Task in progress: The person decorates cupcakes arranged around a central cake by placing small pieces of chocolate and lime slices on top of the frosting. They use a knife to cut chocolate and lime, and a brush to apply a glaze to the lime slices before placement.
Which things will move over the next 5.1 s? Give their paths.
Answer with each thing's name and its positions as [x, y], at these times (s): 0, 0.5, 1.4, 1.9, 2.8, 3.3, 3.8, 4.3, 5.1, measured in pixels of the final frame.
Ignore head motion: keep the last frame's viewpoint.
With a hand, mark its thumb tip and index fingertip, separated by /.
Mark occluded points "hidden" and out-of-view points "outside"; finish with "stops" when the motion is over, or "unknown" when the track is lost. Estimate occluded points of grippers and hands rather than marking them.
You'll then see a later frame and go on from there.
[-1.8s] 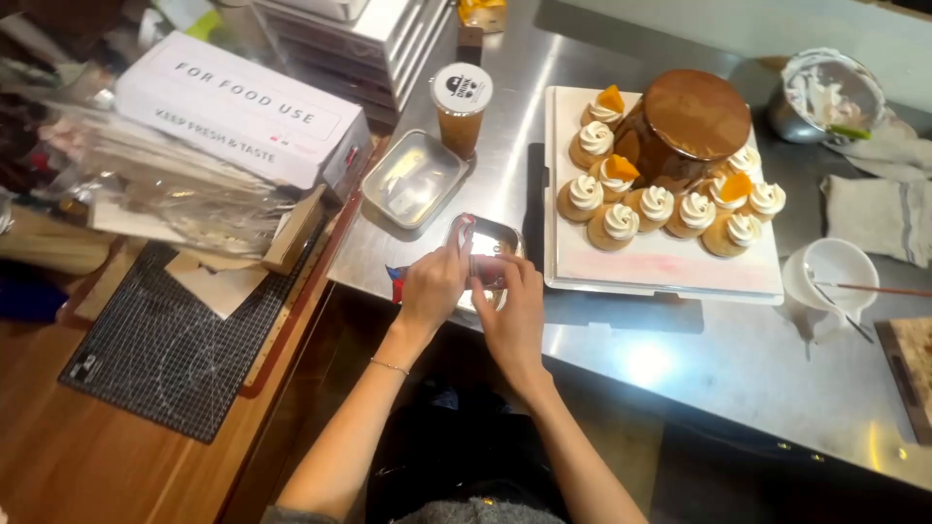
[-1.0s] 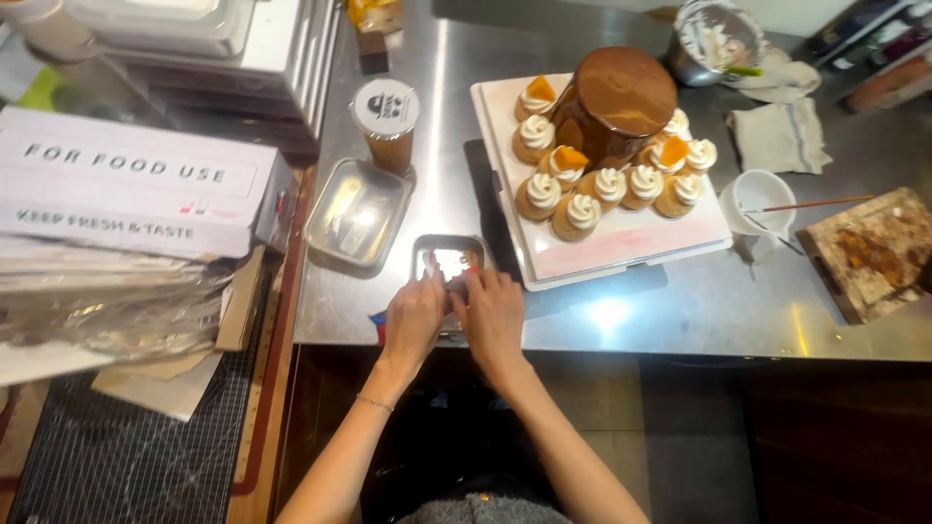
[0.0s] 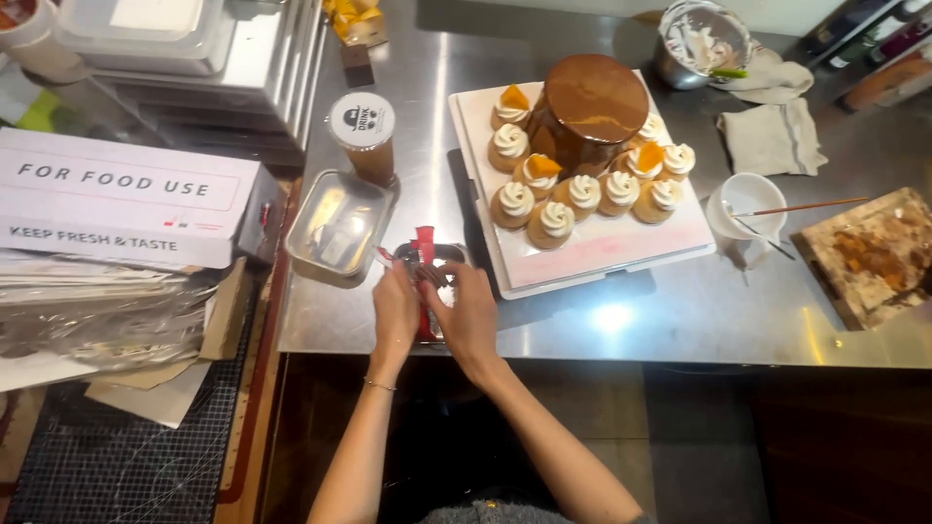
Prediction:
black-handled kitchen knife: hidden hidden outside outside outside outside outside [922, 222] hidden
left hand: [404, 261]/[418, 284] [410, 281]/[403, 262] [859, 241]/[859, 228] [892, 237]/[889, 215] [858, 239]/[863, 232] [875, 239]/[883, 220] [864, 238]/[862, 221] [858, 233]/[853, 223] outside
right hand: [426, 284]/[443, 271] [562, 338]/[572, 328] [910, 259]/outside outside outside/[912, 290] outside/[915, 275] [927, 255]/[894, 271] [901, 256]/[877, 276] outside

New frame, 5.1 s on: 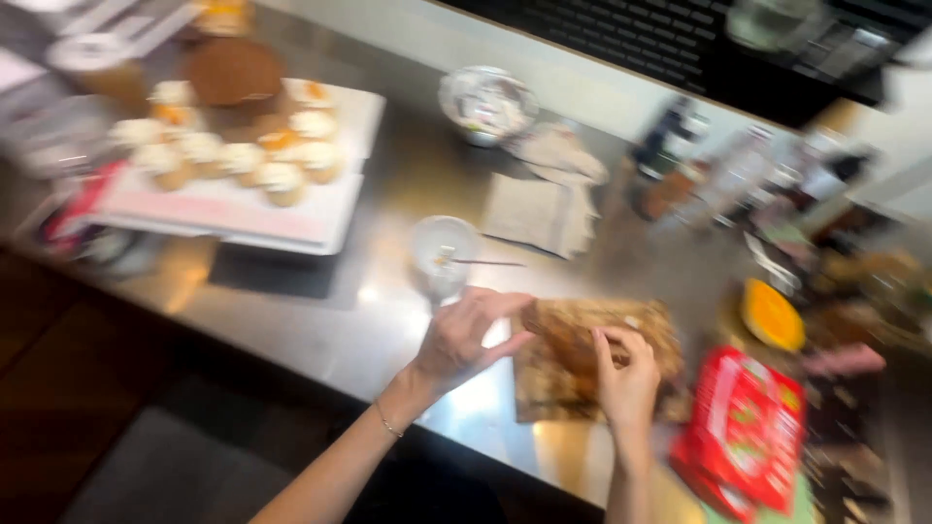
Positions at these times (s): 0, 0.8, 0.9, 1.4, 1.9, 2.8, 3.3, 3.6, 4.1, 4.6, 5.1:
chocolate cookie piece: [524, 311] [164, 206] [130, 202] [108, 104] [166, 132] [141, 123] stops
chocolate cookie piece: hidden hidden hidden hidden hidden hidden hidden hidden [650, 345] [279, 126] [326, 149]
left hand: [530, 327]/[524, 300] [136, 223]/[131, 204] [109, 219]/[97, 198] [31, 154]/[4, 120] [87, 186]/[122, 192] [54, 198]/[68, 174] [351, 357]/[350, 316] [294, 331]/[292, 301] [155, 252]/[137, 223] [175, 146]/[160, 132] [189, 184]/[184, 174]
right hand: [598, 334]/[595, 333] [212, 237]/[219, 226] [176, 230]/[182, 219] [119, 112]/[122, 104] [182, 140]/[182, 134] [442, 393]/[448, 385] [625, 357]/[631, 347] [628, 329]/[640, 342] [659, 337]/[681, 339] [291, 139]/[309, 127] [340, 158]/[361, 147]

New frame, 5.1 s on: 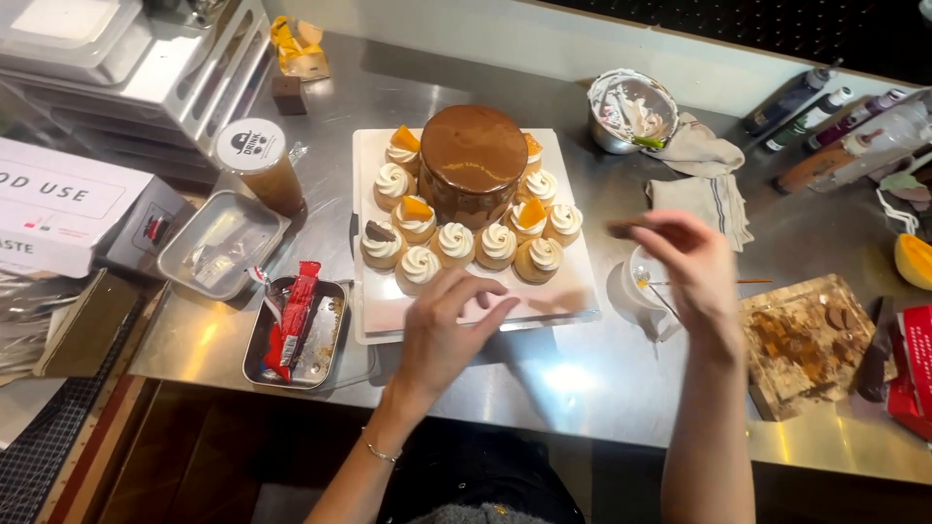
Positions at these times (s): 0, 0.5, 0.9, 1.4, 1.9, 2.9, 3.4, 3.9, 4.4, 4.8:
chocolate cookie piece: [622, 227] [845, 340] [825, 270] [552, 235] [546, 240] [550, 250] stops
chocolate cookie piece: hidden hidden hidden [879, 312] [879, 312] [867, 318] [863, 320] [870, 266] [551, 166] [546, 177]
left hand: [513, 304]/[505, 295] [808, 382]/[804, 347] [620, 322]/[622, 304] [535, 249]/[532, 245] [535, 250]/[533, 247] [558, 263]/[562, 248] [735, 312]/[746, 290] [642, 306]/[645, 287] [506, 328]/[507, 311] [437, 342]/[439, 326]
right hand: [632, 232]/[644, 214] [852, 335]/[896, 330] [839, 276]/[842, 260] [554, 240]/[552, 220] [545, 249]/[542, 235] [831, 322]/[830, 320] [851, 320]/[848, 319] [867, 251]/[883, 247] [551, 170]/[550, 162] [551, 181]/[545, 172]

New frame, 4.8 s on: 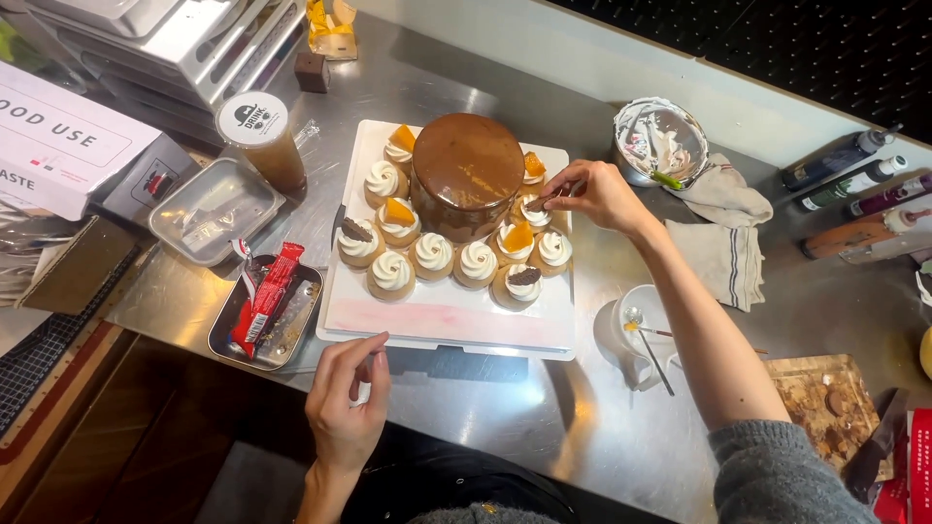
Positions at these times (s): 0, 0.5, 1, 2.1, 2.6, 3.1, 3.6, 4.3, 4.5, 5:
chocolate cookie piece: [839, 402] [839, 402] [813, 441] [841, 326] [385, 143] [415, 168] [417, 174] [355, 177] stops
left hand: [377, 356]/[383, 340] [415, 376]/[421, 358] [634, 457]/[654, 426] [363, 391]/[363, 378] [198, 346]/[193, 328] [163, 341]/[159, 328] [167, 335]/[162, 326] [203, 331]/[199, 314] [236, 273]/[223, 251] [248, 288]/[219, 257]
right hand: [544, 206]/[541, 196] [740, 222]/[723, 209] [807, 442]/[809, 432] [858, 346]/[861, 325] [383, 149]/[386, 148] [421, 169]/[418, 171] [423, 176]/[424, 177] [480, 278]/[467, 258] [552, 383]/[548, 356] outside

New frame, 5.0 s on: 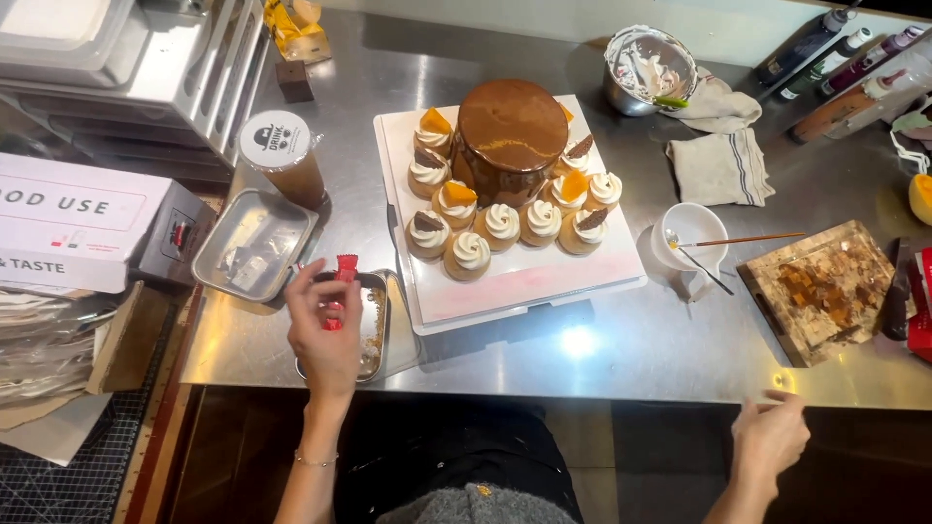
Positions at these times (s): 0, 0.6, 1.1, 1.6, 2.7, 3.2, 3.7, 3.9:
chocolate cookie piece: [428, 157] [428, 157] [428, 157] [419, 151] [463, 129] [511, 199] [505, 202] [502, 204]
left hand: [355, 288]/[323, 264] [375, 171]/[352, 139] [389, 125]/[382, 76] [413, 160]/[420, 137] [466, 160]/[479, 124] [500, 202]/[505, 196] [497, 203]/[497, 205] [496, 197]/[497, 197]
right hand: [750, 402]/[767, 397] [732, 282]/[742, 266] [751, 309]/[741, 330] [749, 294]/[761, 288] [719, 236]/[720, 236] [519, 207]/[518, 198] [514, 210]/[514, 204] [528, 209]/[531, 202]

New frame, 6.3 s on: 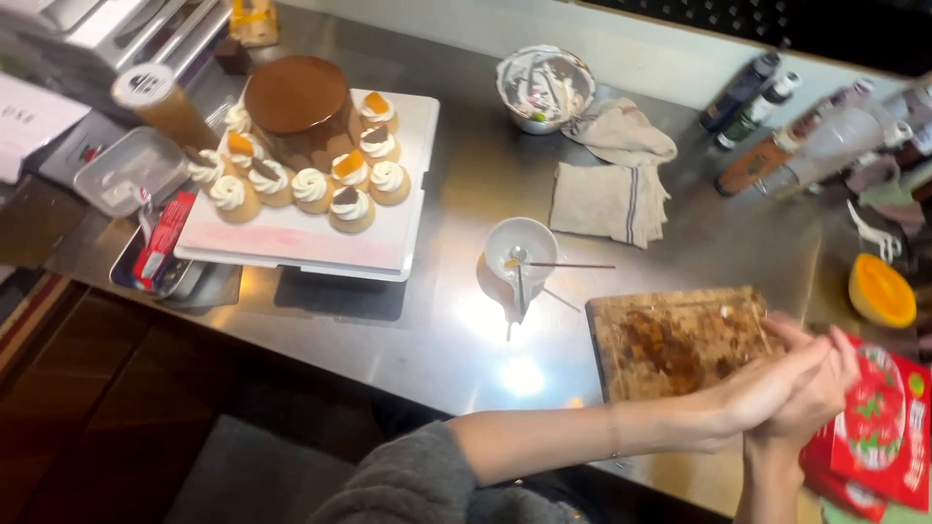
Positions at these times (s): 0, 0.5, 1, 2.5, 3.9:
black-handled kitchen knife: hidden hidden [658, 305] [807, 367] [662, 179]
wooden cutting board: [681, 346] [681, 346] [681, 346] [668, 355] [693, 321]
folded striped cloth: [609, 202] [609, 202] [609, 202] [609, 202] [645, 206]
left hand: [828, 350]/[811, 336] [619, 378]/[649, 334] [561, 305]/[625, 342] [612, 421]/[622, 399] [649, 197]/[627, 196]
right hand: [837, 356]/[827, 329] [736, 310]/[706, 288] [592, 285]/[627, 263] [771, 439]/[746, 407] [651, 243]/[632, 244]

